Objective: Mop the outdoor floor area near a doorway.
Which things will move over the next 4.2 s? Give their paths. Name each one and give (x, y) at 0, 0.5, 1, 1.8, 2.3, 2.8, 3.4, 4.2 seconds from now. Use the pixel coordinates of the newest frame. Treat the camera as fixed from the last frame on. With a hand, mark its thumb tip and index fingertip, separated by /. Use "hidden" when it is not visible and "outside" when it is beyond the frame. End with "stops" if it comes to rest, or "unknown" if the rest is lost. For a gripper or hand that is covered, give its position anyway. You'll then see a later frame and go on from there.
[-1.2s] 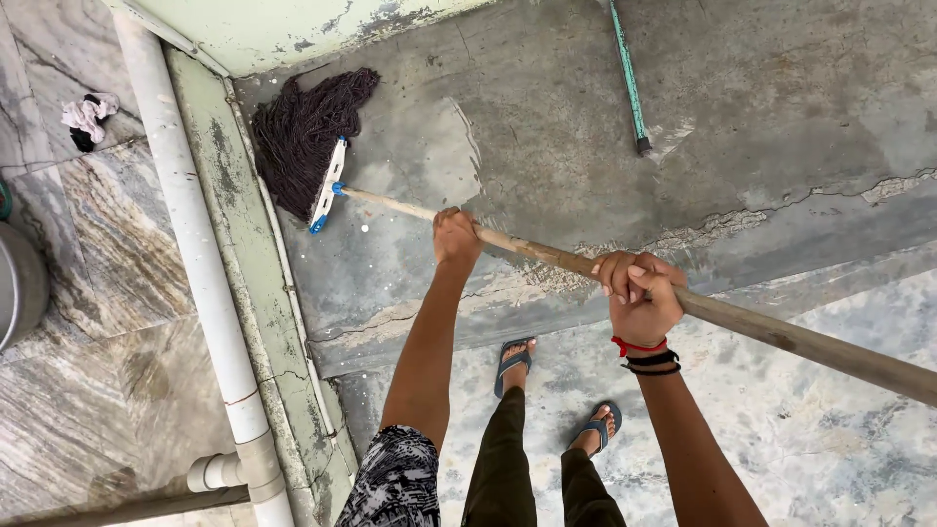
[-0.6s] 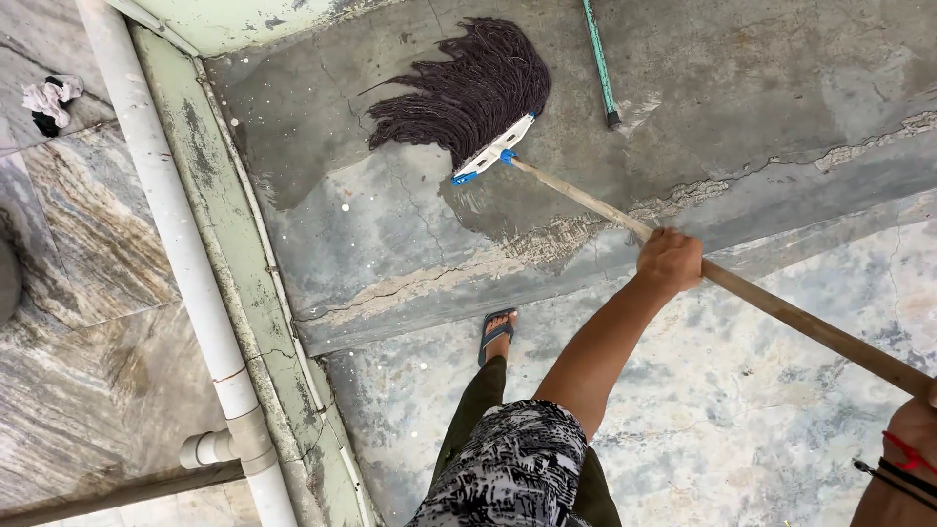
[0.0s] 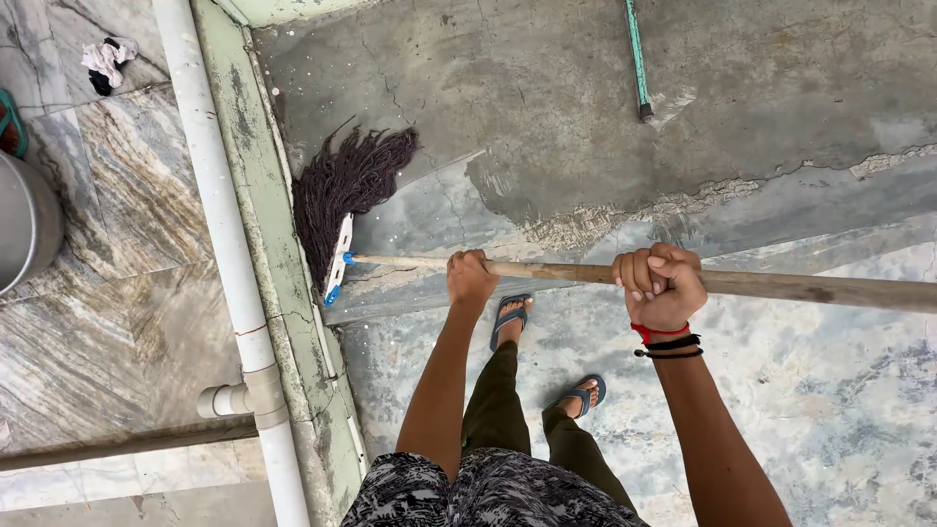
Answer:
string mop with wooden handle: (476, 266) (664, 293) (624, 349) (646, 421) (891, 379) (805, 358) (764, 387) outside
left hand: (490, 266)/(488, 267) (688, 305)/(685, 301) (675, 379)/(671, 370) (662, 391)/(647, 396) outside (871, 388)/(856, 377) (727, 367)/(719, 352) outside
right hand: (666, 263)/(672, 290) outside outside outside unknown

